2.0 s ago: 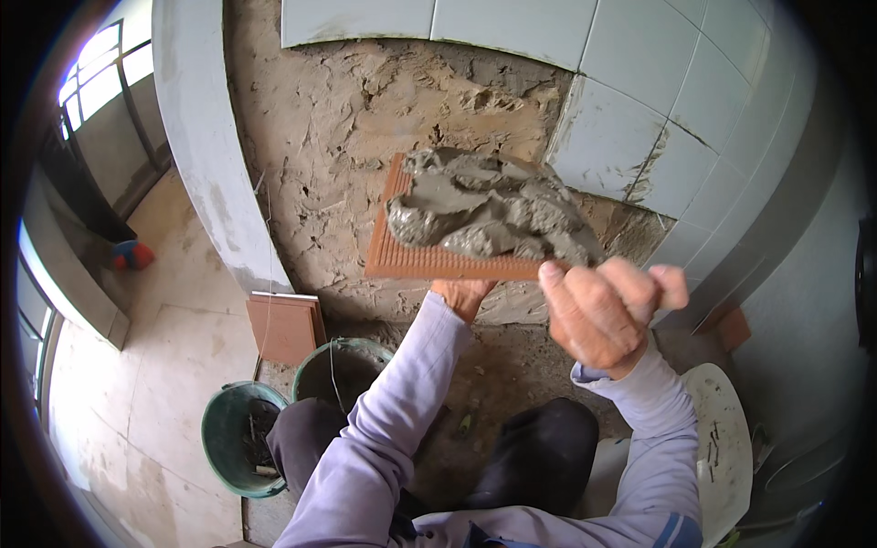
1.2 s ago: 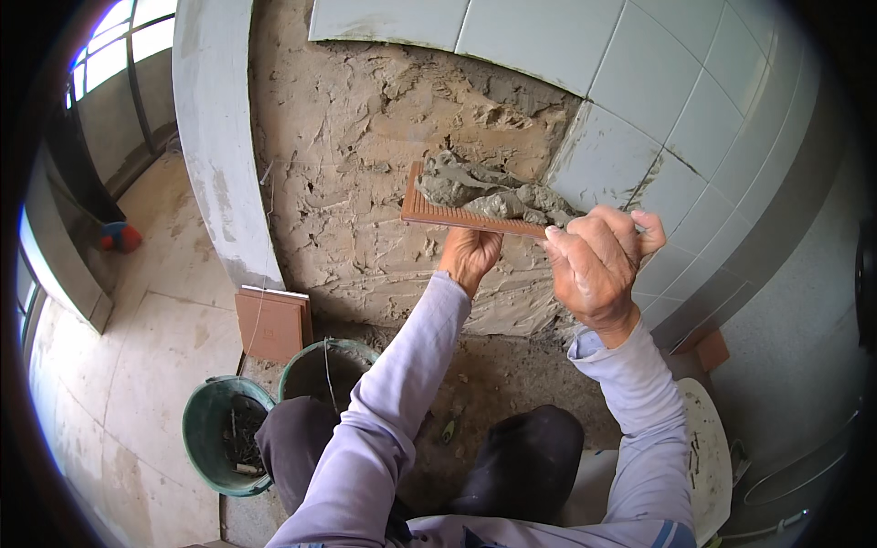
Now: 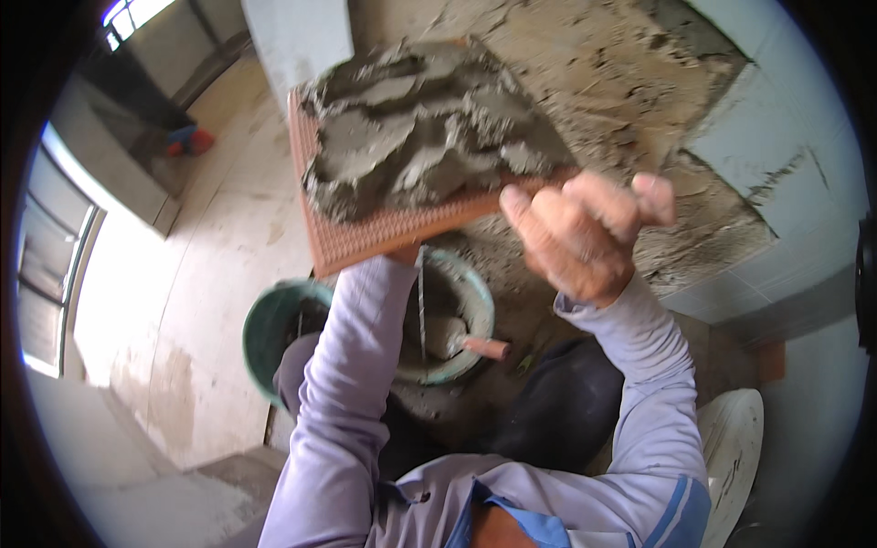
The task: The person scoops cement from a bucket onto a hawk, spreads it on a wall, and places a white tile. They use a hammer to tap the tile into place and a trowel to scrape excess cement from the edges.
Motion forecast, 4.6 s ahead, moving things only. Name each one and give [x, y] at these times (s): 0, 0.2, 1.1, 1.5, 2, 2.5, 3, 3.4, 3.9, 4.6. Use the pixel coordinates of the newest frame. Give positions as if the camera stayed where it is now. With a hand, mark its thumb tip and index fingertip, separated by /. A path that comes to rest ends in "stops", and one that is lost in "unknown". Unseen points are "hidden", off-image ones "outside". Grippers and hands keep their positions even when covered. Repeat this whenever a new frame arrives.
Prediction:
white ceramic tile with terracotta back: [418, 148] [470, 137] [648, 100] [649, 84] [645, 60] [648, 57] [645, 54] [650, 56] [646, 53] [639, 53]
left hand: [412, 98]/[447, 87] [451, 99]/[484, 93] [590, 85]/[631, 113] [583, 75]/[623, 113] [587, 65]/[612, 113] [596, 65]/[612, 112] [605, 74]/[614, 114] [609, 75]/[618, 114] [607, 80]/[618, 112] [591, 74]/[613, 104]
right hand: [531, 208]/[502, 206] [583, 216]/[568, 215] [720, 132]/[738, 147] [721, 108]/[733, 105] [714, 64]/[731, 69] [706, 39]/[718, 41] [703, 30]/[714, 25] [628, 79]/[628, 25] [614, 77]/[625, 23] [603, 75]/[620, 17]

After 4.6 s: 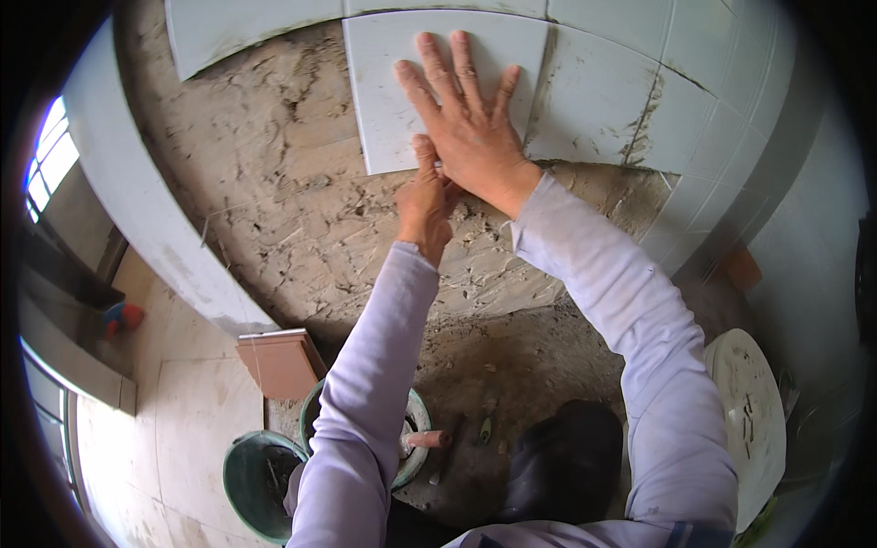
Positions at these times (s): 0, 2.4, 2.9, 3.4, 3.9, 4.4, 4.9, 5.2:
white ceramic tile with terracotta back: [445, 90] hidden [456, 122] [446, 94] [445, 89] [447, 86] [450, 92] [444, 94]
hammer with wooden handle: hidden [578, 417] [609, 390] [652, 347] [707, 277] [571, 227] [546, 210] [542, 215]
right hand: [414, 138]/[397, 71] [613, 332]/[605, 330] [599, 421]/[598, 420] [576, 407]/[581, 405] [709, 264]/[703, 257] [548, 192]/[555, 193] [528, 172]/[535, 178] [533, 174]/[541, 182]

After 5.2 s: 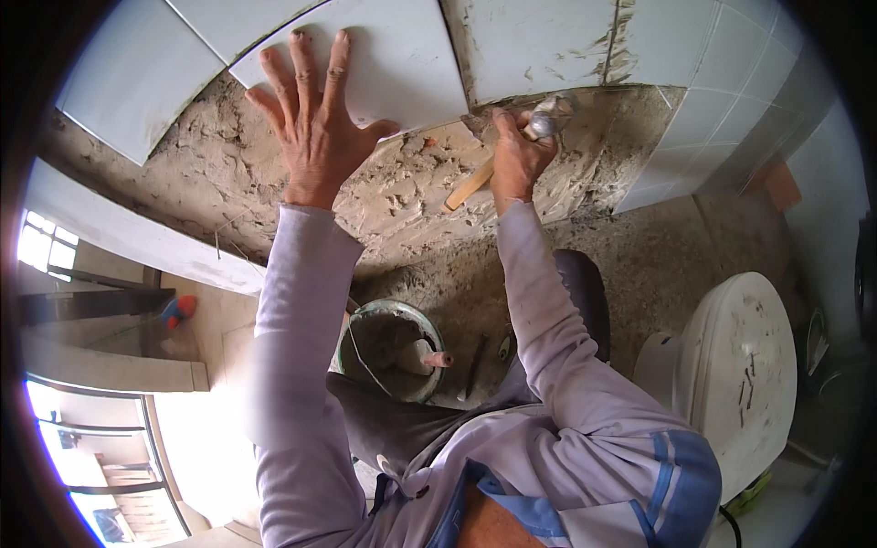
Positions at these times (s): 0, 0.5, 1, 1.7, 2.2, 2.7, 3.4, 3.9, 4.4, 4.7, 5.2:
hammer with wooden handle: [507, 158] [514, 173] [603, 164] [507, 176] [509, 192] [498, 215] [501, 187] [494, 175] [486, 174] [489, 178] [478, 182]
right hand: [499, 109]/[511, 115] [519, 123]/[515, 136] [627, 276]/[640, 213] [494, 243]/[501, 208] [496, 277]/[507, 249] [483, 275]/[489, 256] [483, 264]/[492, 238] [482, 252]/[486, 223] [474, 241]/[477, 217] [471, 241]/[475, 213] [457, 247]/[467, 224]

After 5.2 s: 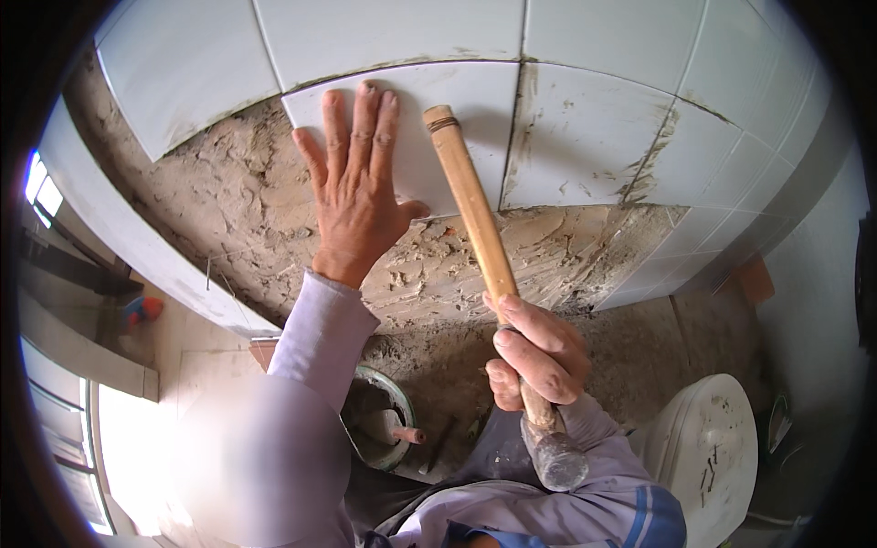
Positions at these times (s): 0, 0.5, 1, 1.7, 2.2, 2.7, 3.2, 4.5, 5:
hammer with wooden handle: [502, 290] [509, 287] [512, 280] [515, 277] [516, 285] [516, 288] [522, 285] [521, 294] [519, 294]
left hand: [425, 207]/[396, 94] [429, 213]/[405, 93] [427, 210]/[413, 94] [423, 198]/[421, 93] [431, 205]/[412, 86] [424, 194]/[439, 79] [426, 198]/[435, 79] [409, 183]/[443, 76] [427, 198]/[439, 74]
right hand: [483, 357]/[503, 343] [503, 360]/[518, 337] [508, 366]/[518, 343] [508, 361]/[516, 337] [498, 358]/[515, 344] [488, 353]/[512, 343] [494, 361]/[520, 348] [513, 359]/[527, 340] [503, 358]/[519, 344]

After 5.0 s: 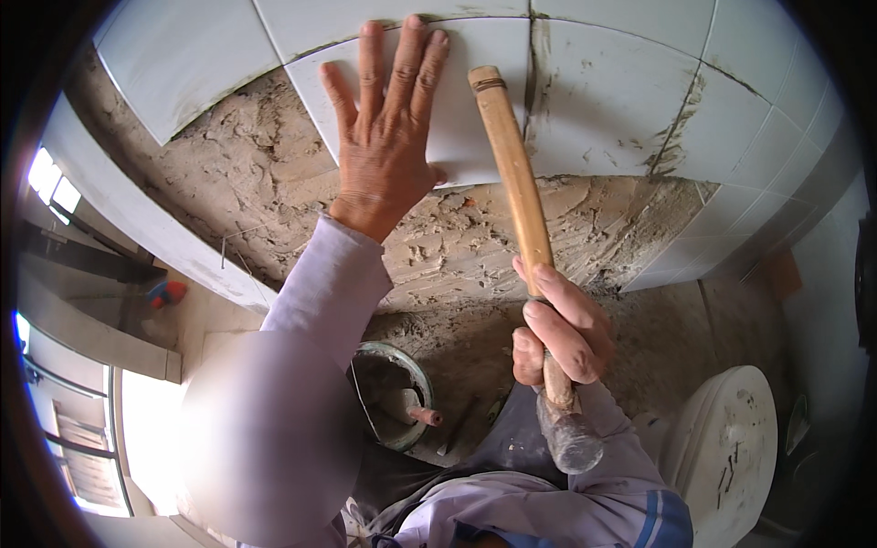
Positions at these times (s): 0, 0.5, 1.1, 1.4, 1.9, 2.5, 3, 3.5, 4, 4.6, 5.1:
white ceramic tile with terracotta back: [422, 104] [437, 98] [436, 99] [436, 100] [422, 111] [420, 109] [414, 106] [401, 117] [428, 145] [460, 180] [423, 188]
hammer with wooden handle: [537, 263] [544, 262] [559, 264] [557, 260] [563, 265] [552, 261] [548, 262] [549, 262] [516, 287] [513, 304] [518, 316]
right hand: [518, 334]/[535, 318] [518, 323]/[544, 314] [529, 313]/[556, 303] [529, 299]/[553, 288] [539, 331]/[558, 313] [539, 320]/[553, 300] [533, 302]/[554, 286] [546, 309]/[561, 284] [500, 331]/[505, 322] [488, 331]/[497, 323] [501, 339]/[517, 316]

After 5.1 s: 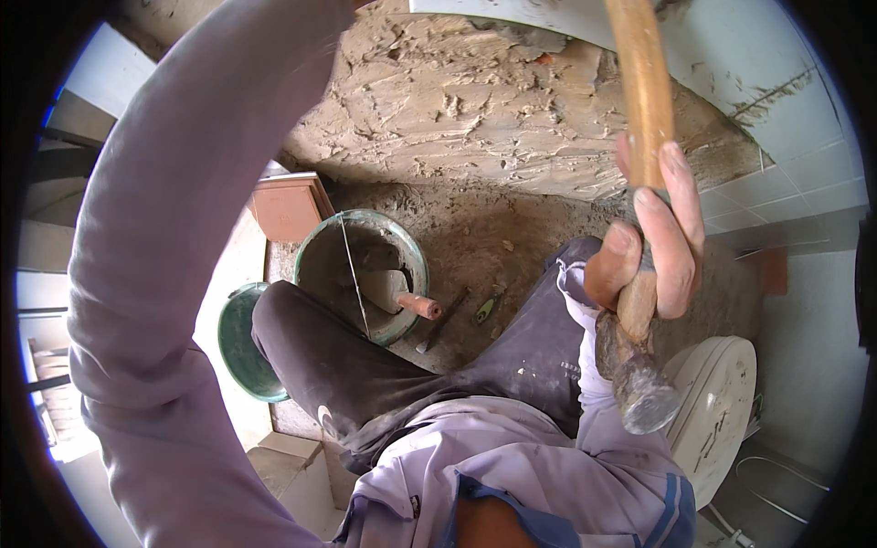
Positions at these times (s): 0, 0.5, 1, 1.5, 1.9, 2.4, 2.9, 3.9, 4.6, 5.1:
white ceramic tile with terracotta back: outside [504, 1] outside outside stops
hammer with wooden handle: [652, 199] [642, 178] [665, 217] [561, 164] [513, 240] [617, 53] [581, 124] [481, 125] [578, 130] [645, 186]
right hand: [622, 223]/[649, 198] [638, 198]/[661, 169] [665, 203]/[697, 154] [537, 155]/[547, 139] [562, 130]/[570, 127] [583, 123]/[596, 121] [583, 159]/[600, 160] [490, 133]/[515, 127] [544, 156]/[573, 159] [637, 189]/[649, 183]

